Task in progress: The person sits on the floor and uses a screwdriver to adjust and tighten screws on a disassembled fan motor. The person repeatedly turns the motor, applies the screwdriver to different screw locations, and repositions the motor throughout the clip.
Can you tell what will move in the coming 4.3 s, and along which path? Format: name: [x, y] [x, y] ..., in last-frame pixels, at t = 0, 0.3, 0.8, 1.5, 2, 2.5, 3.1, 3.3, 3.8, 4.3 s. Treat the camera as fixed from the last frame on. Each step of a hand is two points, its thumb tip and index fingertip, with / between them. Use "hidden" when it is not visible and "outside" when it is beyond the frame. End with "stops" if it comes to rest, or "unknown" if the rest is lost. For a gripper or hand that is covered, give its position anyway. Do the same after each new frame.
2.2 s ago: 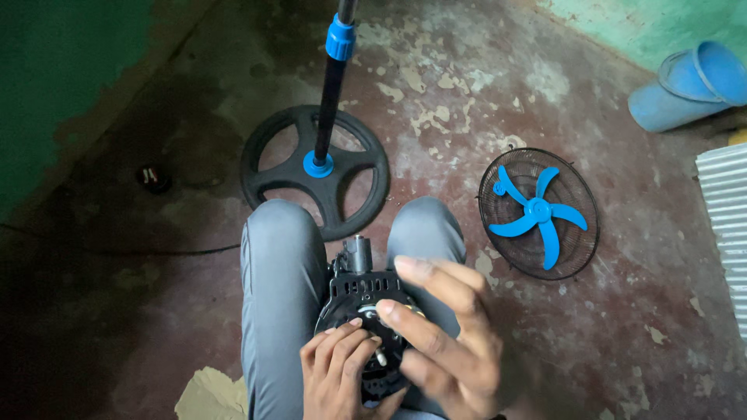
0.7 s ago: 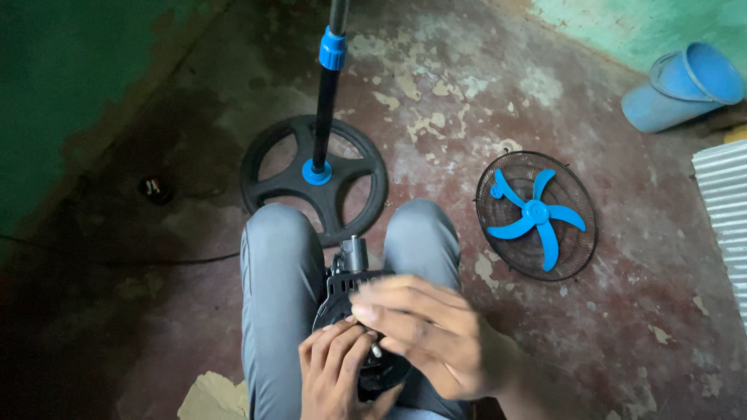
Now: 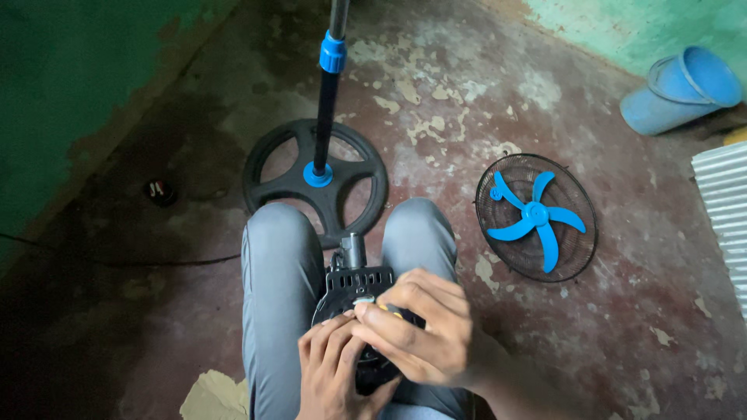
yellow and grey screwdriver: [393, 310] [389, 309] [398, 300] hidden hidden hidden [380, 316] [377, 310] [379, 323] [373, 315]
right hand: [363, 333]/[355, 302] [366, 327]/[356, 305] [364, 317]/[364, 279] [360, 325]/[353, 290] [376, 331]/[369, 288] [361, 325]/[354, 290] [355, 313]/[368, 286] [376, 319]/[369, 278] [356, 324]/[362, 290] [363, 320]/[360, 290]

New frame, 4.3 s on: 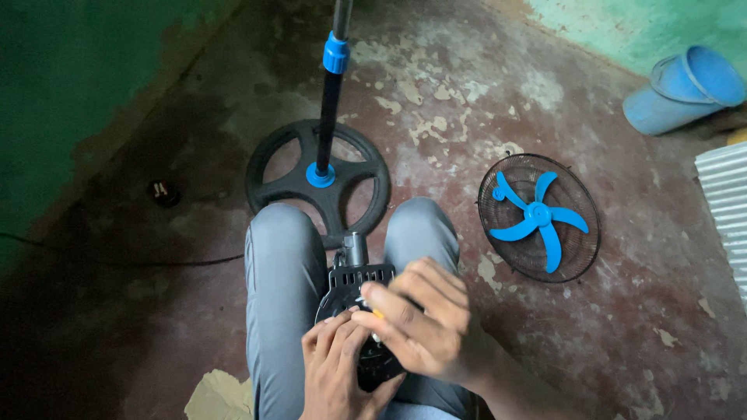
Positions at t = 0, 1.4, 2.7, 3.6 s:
left hand: [401, 372]/[370, 321] [400, 373]/[372, 320] [396, 381]/[324, 297] [368, 334]/[370, 313]
right hand: [366, 316]/[364, 286] [372, 300]/[378, 269] [379, 342]/[379, 330] [377, 335]/[378, 324]

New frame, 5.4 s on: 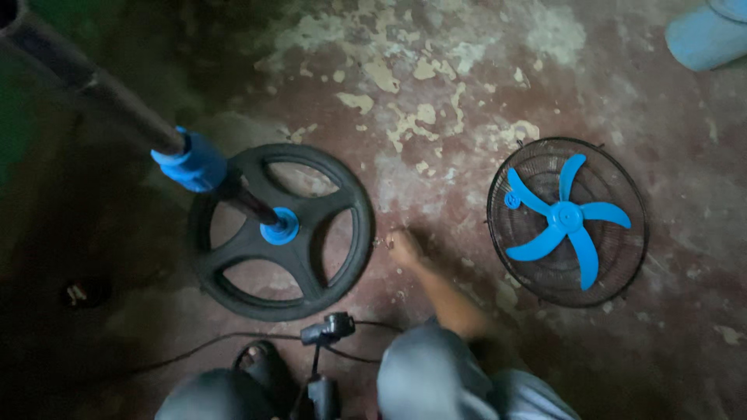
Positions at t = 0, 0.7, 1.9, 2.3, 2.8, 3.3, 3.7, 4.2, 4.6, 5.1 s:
black fan motor: [321, 404] outside outside outside outside outside outside outside outside outside
yellow and grey screwdriver: hidden [482, 354] outside outside outside outside outside outside outside hidden
left hand: outside/[339, 409] outside outside outside outside outside outside outside outside outside
right hand: [388, 243]/[385, 241] [434, 358]/[441, 352] outside outside outside outside outside outside outside outside

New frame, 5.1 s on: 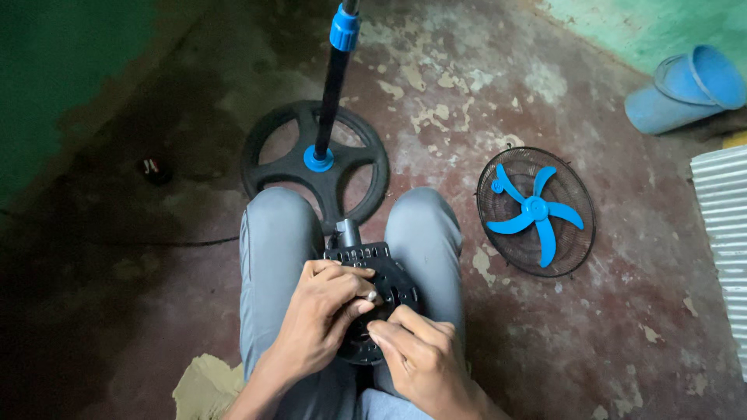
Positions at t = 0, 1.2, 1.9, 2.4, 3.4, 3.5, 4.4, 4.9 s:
yellow and grey screwdriver: hidden [449, 332] [457, 331] [473, 336] [480, 318] [455, 319] [421, 316] [421, 315]
left hand: [371, 304]/[368, 298] [369, 307]/[369, 302] [368, 308]/[367, 302] [368, 306]/[368, 302] [345, 332]/[368, 296] [347, 334]/[369, 296] [363, 335]/[366, 295] [363, 334]/[368, 295]
right hand: [377, 335]/[374, 329] [380, 348]/[371, 328] [376, 352]/[370, 329] [378, 371]/[373, 329] [497, 321]/[517, 298] [460, 322]/[481, 293] [419, 320]/[428, 291] [418, 320]/[427, 288]

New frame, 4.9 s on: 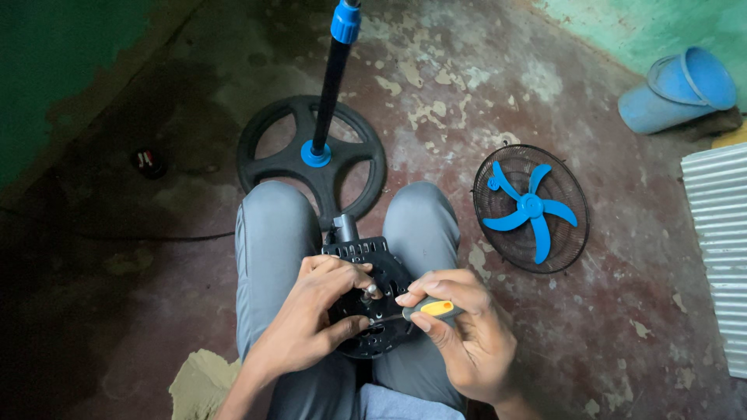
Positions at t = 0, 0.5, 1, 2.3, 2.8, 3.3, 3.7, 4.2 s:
yellow and grey screwdriver: [425, 310] [424, 315] [394, 320] [387, 332] [391, 326] [404, 316] [403, 319] hidden
left hand: [364, 330]/[369, 290] [361, 330]/[368, 290] [361, 327]/[366, 289] [351, 315]/[362, 288] [356, 313]/[370, 286] [359, 305]/[370, 282] [352, 307]/[370, 280] [352, 306]/[370, 277]
right hand: [421, 316]/[431, 284] [416, 320]/[423, 290] [374, 324]/[391, 285] [395, 340]/[385, 294] [407, 338]/[393, 298] [386, 308]/[398, 283] [390, 326]/[397, 280] [386, 314]/[387, 291]

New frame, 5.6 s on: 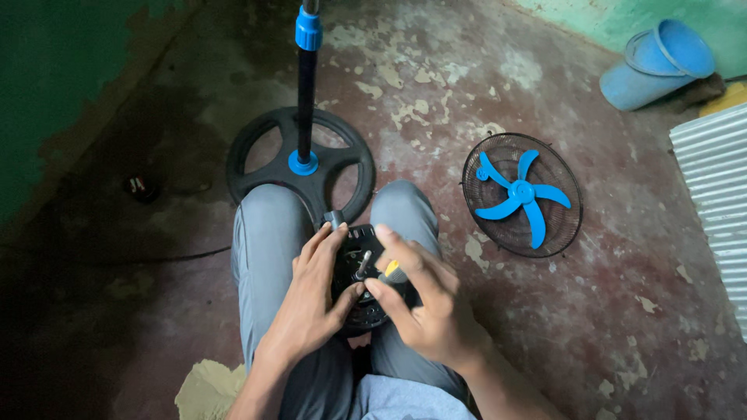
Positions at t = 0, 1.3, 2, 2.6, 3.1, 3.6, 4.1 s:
black fan motor: [362, 278] [357, 296] [353, 296] stops
yellow and grey screwdriver: [390, 271] [390, 256] [363, 263] [348, 264] [355, 257] stops
left hand: [360, 289]/[342, 227] [349, 315]/[316, 257] [347, 315]/[321, 263] [348, 317]/[331, 272] stops
right hand: [377, 281]/[386, 230] [379, 260]/[389, 217] [351, 266]/[354, 225] [334, 262]/[326, 224] [349, 271]/[342, 229] [336, 261]/[334, 220] [338, 251]/[341, 229]

